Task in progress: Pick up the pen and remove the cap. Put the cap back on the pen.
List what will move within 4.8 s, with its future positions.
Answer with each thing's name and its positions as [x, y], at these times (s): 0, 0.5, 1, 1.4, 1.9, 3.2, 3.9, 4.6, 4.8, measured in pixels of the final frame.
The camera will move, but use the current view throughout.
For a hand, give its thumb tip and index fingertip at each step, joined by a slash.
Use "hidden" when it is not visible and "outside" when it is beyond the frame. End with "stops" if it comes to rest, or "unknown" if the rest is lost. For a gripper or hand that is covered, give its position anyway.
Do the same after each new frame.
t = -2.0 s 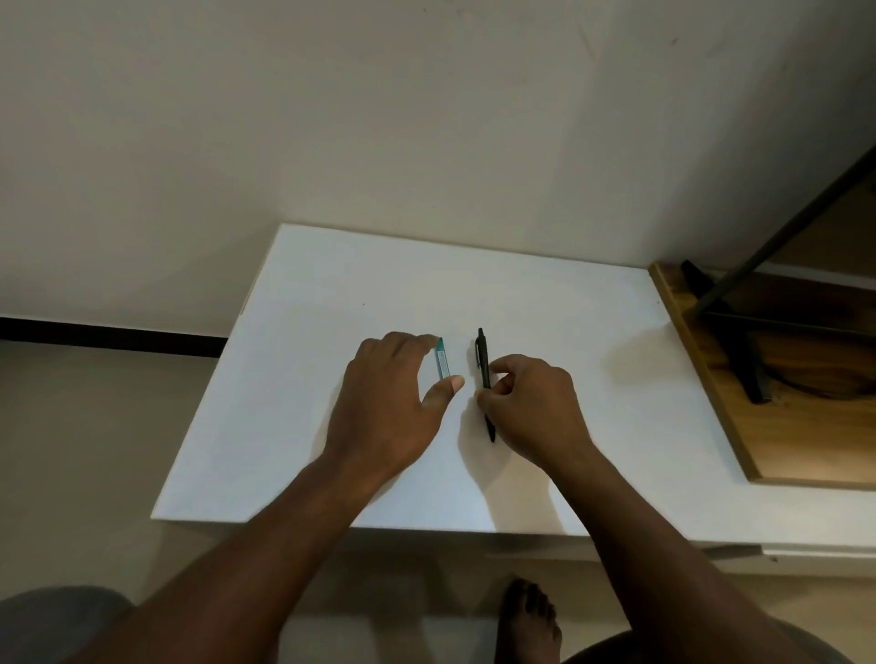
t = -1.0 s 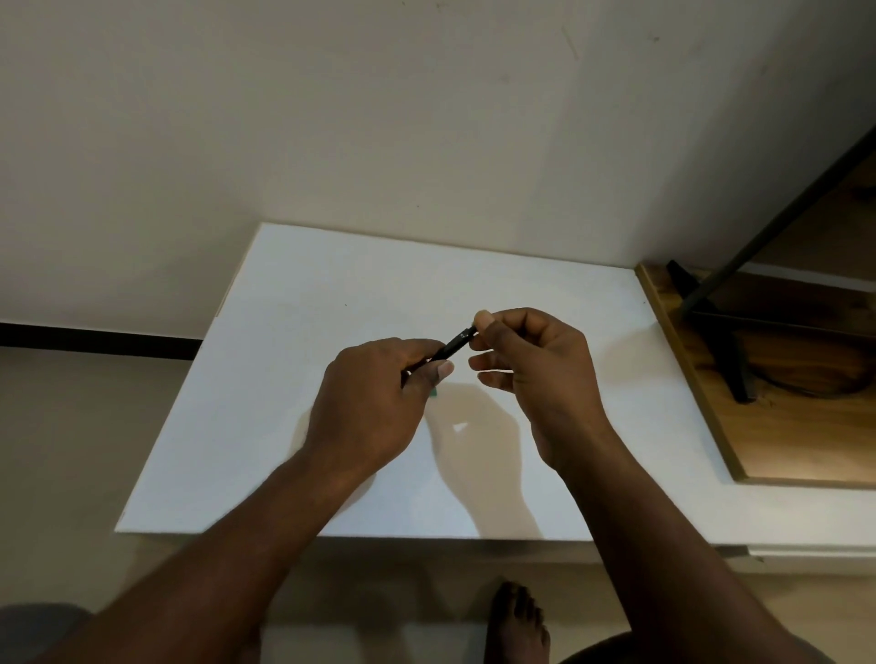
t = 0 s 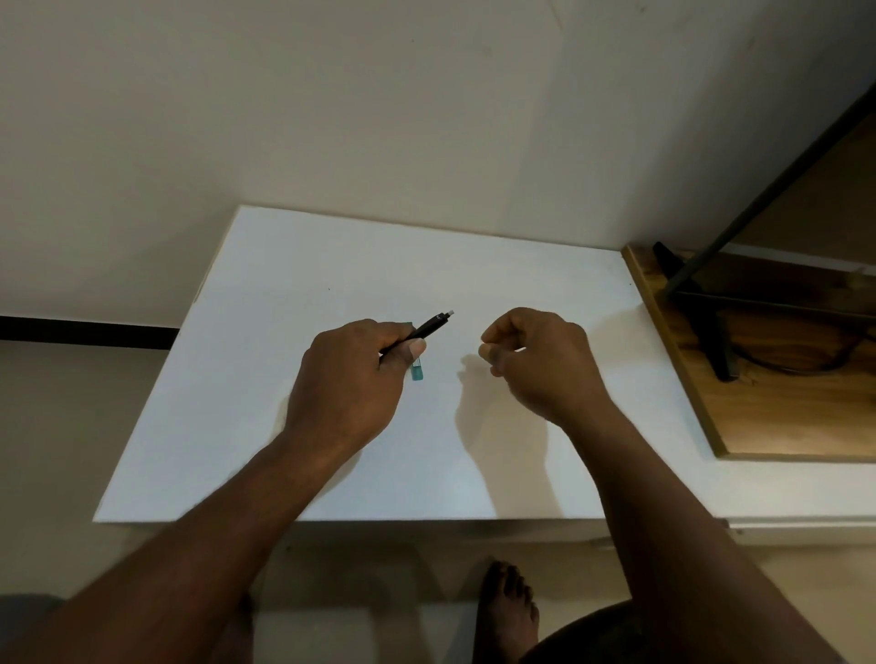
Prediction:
black mechanical pencil: [405, 341] [402, 348] [403, 352] [407, 359] [418, 365] [408, 368] [409, 395] [377, 393] [382, 398]
tiny white pencil eraser: [450, 314] [451, 319] [450, 325] [454, 331] [464, 338] [506, 349] hidden hidden hidden
left hand: [415, 333]/[417, 325] [417, 337]/[418, 334] [417, 342]/[416, 339] [422, 349]/[419, 337] [432, 354]/[430, 347] [427, 354]/[421, 363] [430, 374]/[413, 385] [408, 367]/[369, 360] [413, 364]/[373, 353]
right hand: [491, 345]/[488, 346] [496, 352]/[491, 344] [504, 338]/[506, 339] [468, 323]/[466, 333] [468, 325]/[463, 343] [519, 342]/[507, 340] [421, 364]/[430, 381] [436, 375]/[430, 363] [447, 371]/[444, 370]

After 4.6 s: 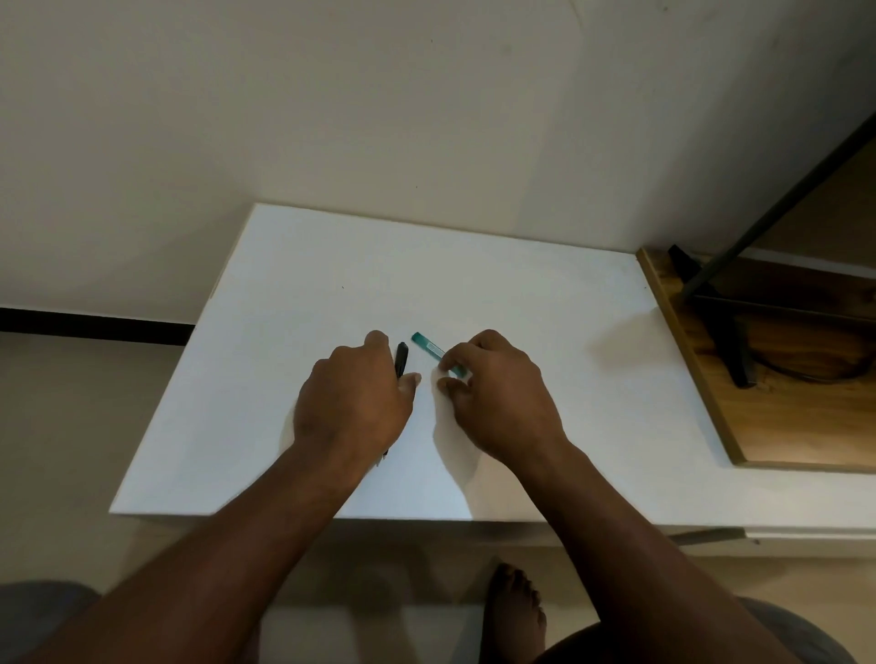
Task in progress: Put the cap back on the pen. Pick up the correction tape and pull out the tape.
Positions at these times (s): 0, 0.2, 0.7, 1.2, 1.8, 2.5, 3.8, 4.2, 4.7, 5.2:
black mechanical pencil: [394, 390] [399, 396] [401, 421] stops
teal pencil lead case: [438, 353] [443, 357] [446, 331] [426, 328] [441, 333] [445, 337] [422, 335] [414, 321] [419, 327] [429, 337]
small teal case cap: [418, 338] [432, 339] [433, 308] [432, 296] [459, 320] hidden hidden hidden hidden hidden
thin pencil lead: hidden hidden hidden hidden hidden hidden [453, 338] [451, 326] [454, 324] [471, 311]
left hand: [422, 366]/[383, 358] [427, 363]/[387, 351] [435, 328]/[409, 333] [430, 306]/[442, 321] [446, 328]/[462, 336] [449, 342]/[449, 320] [415, 335]/[430, 308] [418, 325]/[427, 297] [430, 327]/[433, 303] [448, 340]/[448, 317]
right hand: [448, 374]/[443, 363] [460, 370]/[457, 369] [460, 350]/[458, 341] [473, 304]/[465, 305] [479, 303]/[471, 307] [479, 314]/[470, 344] [470, 340]/[442, 337] [469, 334]/[440, 328] [468, 319]/[457, 328] [493, 291]/[489, 309]

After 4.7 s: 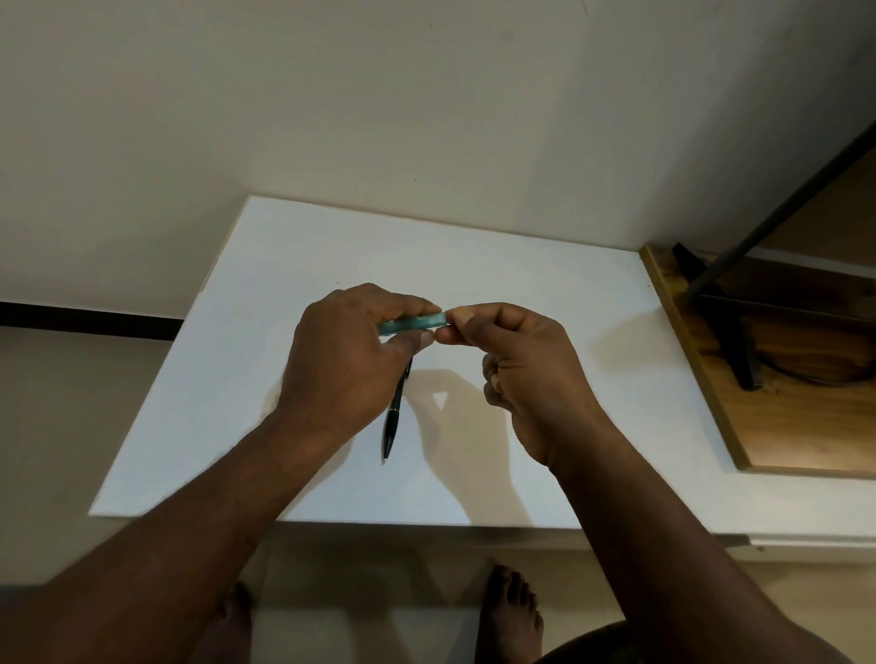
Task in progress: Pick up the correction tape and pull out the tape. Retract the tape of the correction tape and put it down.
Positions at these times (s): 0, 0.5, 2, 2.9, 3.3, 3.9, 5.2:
teal pencil lead case: [413, 324] [424, 335] [400, 328] [381, 321] [391, 308] [430, 328] [414, 338]
small teal case cap: hidden hidden [454, 336] [435, 327] [450, 320] [456, 319] [446, 337]
thin pencil lead: [450, 322] [469, 309] hidden hidden hidden hidden hidden
left hand: [425, 325]/[429, 300] [444, 338]/[445, 315] [439, 310]/[443, 313] [422, 308]/[431, 323] [412, 287]/[431, 321] [424, 321]/[445, 318] [427, 330]/[449, 324]
right hand: [465, 317]/[454, 326] [491, 288]/[487, 307] [500, 324]/[489, 323] [439, 322]/[433, 346] [455, 315]/[470, 344] [459, 318]/[478, 340] [458, 329]/[467, 344]

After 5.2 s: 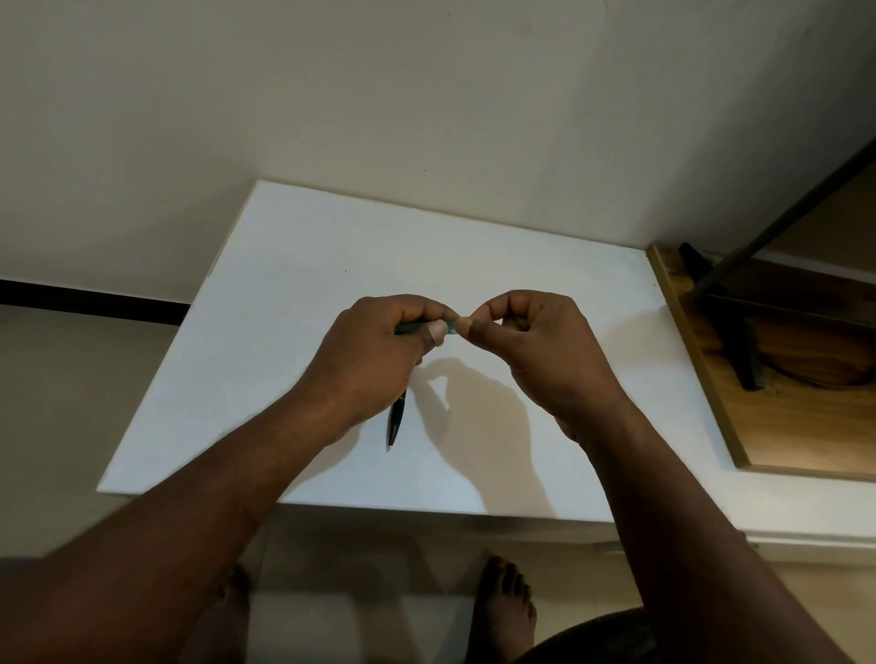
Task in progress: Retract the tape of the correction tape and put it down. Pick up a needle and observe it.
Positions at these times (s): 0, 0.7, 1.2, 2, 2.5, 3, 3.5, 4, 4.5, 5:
teal pencil lead case: [423, 327] [418, 336] [378, 342] [372, 335] stops
small teal case cap: [454, 327] [446, 337] [387, 333] [383, 325] stops
thin pencil lead: hidden hidden [508, 417] [488, 412] [472, 400] [470, 387] [472, 372] [474, 344] [464, 315] [487, 293]
left hand: [436, 320]/[458, 314] [434, 338]/[443, 339] [383, 337]/[371, 330] [378, 327]/[358, 329] [372, 343]/[363, 315] [383, 344]/[367, 315] [439, 341]/[427, 344] [476, 348]/[474, 361] [456, 334]/[459, 349] [406, 326]/[402, 345]
right hand: [467, 319]/[476, 335] [451, 332]/[462, 350] [488, 385]/[465, 375] [474, 394]/[450, 361] [462, 379]/[456, 344] [462, 359]/[461, 331] [473, 342]/[472, 310] [481, 320]/[484, 286] [479, 301]/[470, 312] [478, 310]/[472, 312]

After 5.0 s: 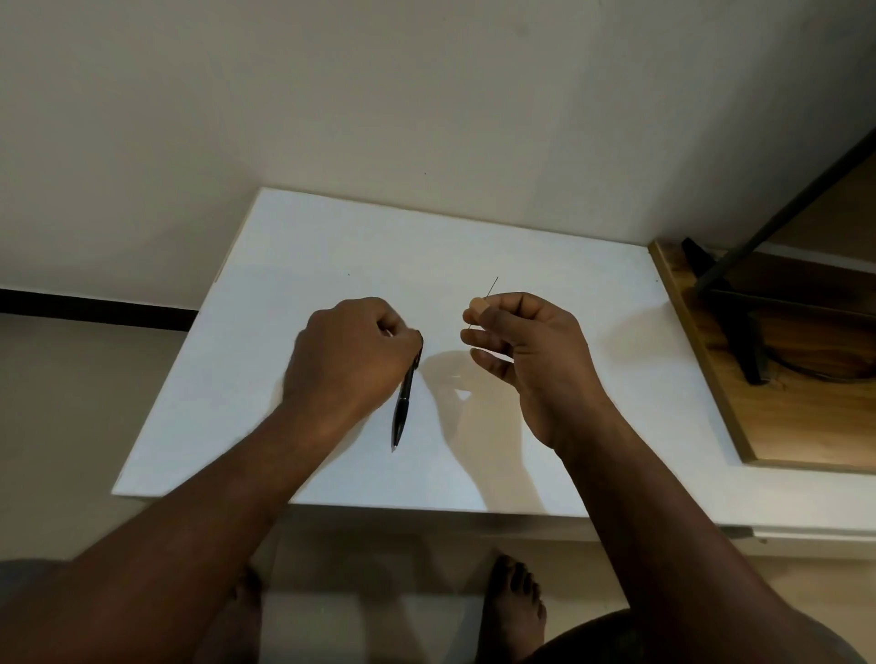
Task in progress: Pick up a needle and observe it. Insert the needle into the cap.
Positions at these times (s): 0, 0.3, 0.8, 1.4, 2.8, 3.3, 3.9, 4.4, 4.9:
black mechanical pencil: [405, 392] [407, 387] [416, 362] [448, 345] [447, 341] [450, 338] [452, 329] [456, 337] [447, 326]
thin pencil lead: [487, 293] [489, 295] [493, 286] [533, 263] [514, 274] [499, 273] hidden hidden hidden
left hand: [408, 328]/[405, 347] [439, 357]/[394, 358] [423, 359]/[404, 371] [457, 347]/[455, 321] [454, 342]/[448, 327] [455, 339]/[450, 322] [455, 332]/[452, 315] [455, 326]/[454, 311] [445, 316]/[440, 303]
right hand: [479, 310]/[474, 312] [479, 308]/[477, 315] [484, 299]/[479, 301] [522, 272]/[520, 273] [507, 285]/[505, 283] [488, 291]/[490, 293] [501, 280]/[487, 270] [480, 294]/[475, 282] [519, 296]/[508, 295]

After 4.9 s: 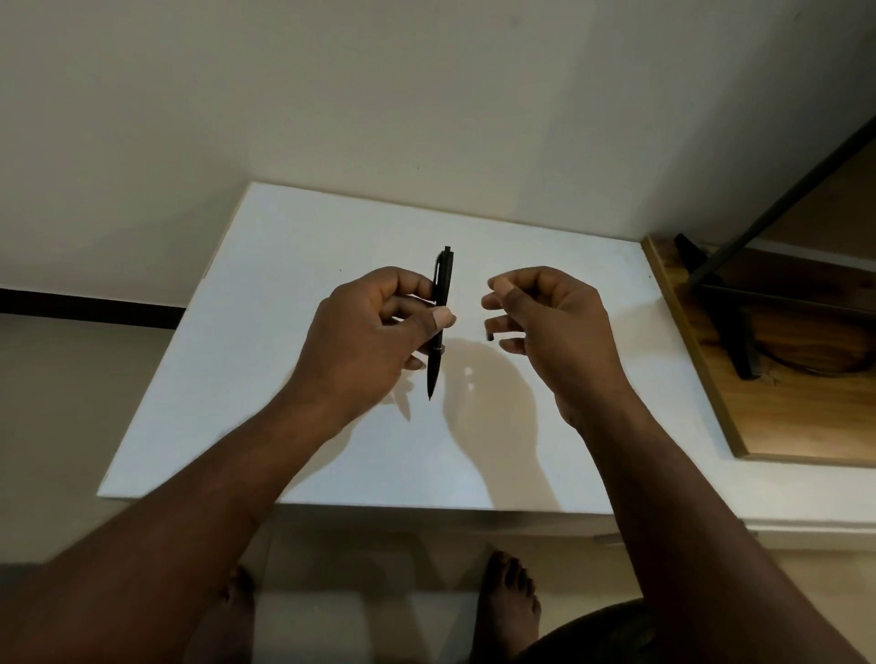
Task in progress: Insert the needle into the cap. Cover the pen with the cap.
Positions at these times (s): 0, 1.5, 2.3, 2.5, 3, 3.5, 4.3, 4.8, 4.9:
black mechanical pencil: [439, 322] [431, 342] [436, 345] [437, 344] [445, 338] [448, 331] [441, 322] [434, 325] [434, 326]
tiny white pencil eraser: hidden [469, 318] [498, 284] [493, 282] [504, 276] [492, 279] [487, 288] [486, 304] [487, 305]
left hand: [438, 312]/[432, 299] [439, 327]/[431, 315] [444, 332]/[439, 317] [446, 330]/[441, 315] [453, 328]/[454, 312] [454, 327]/[455, 310] [442, 324]/[446, 294] [433, 329]/[445, 315] [433, 330]/[445, 316]
right hand: [513, 291]/[501, 290] [481, 311]/[489, 319] [509, 291]/[487, 287] [505, 287]/[492, 289] [514, 276]/[498, 276] [503, 280]/[489, 281] [503, 282]/[493, 290] [504, 296]/[492, 307] [502, 296]/[493, 310]

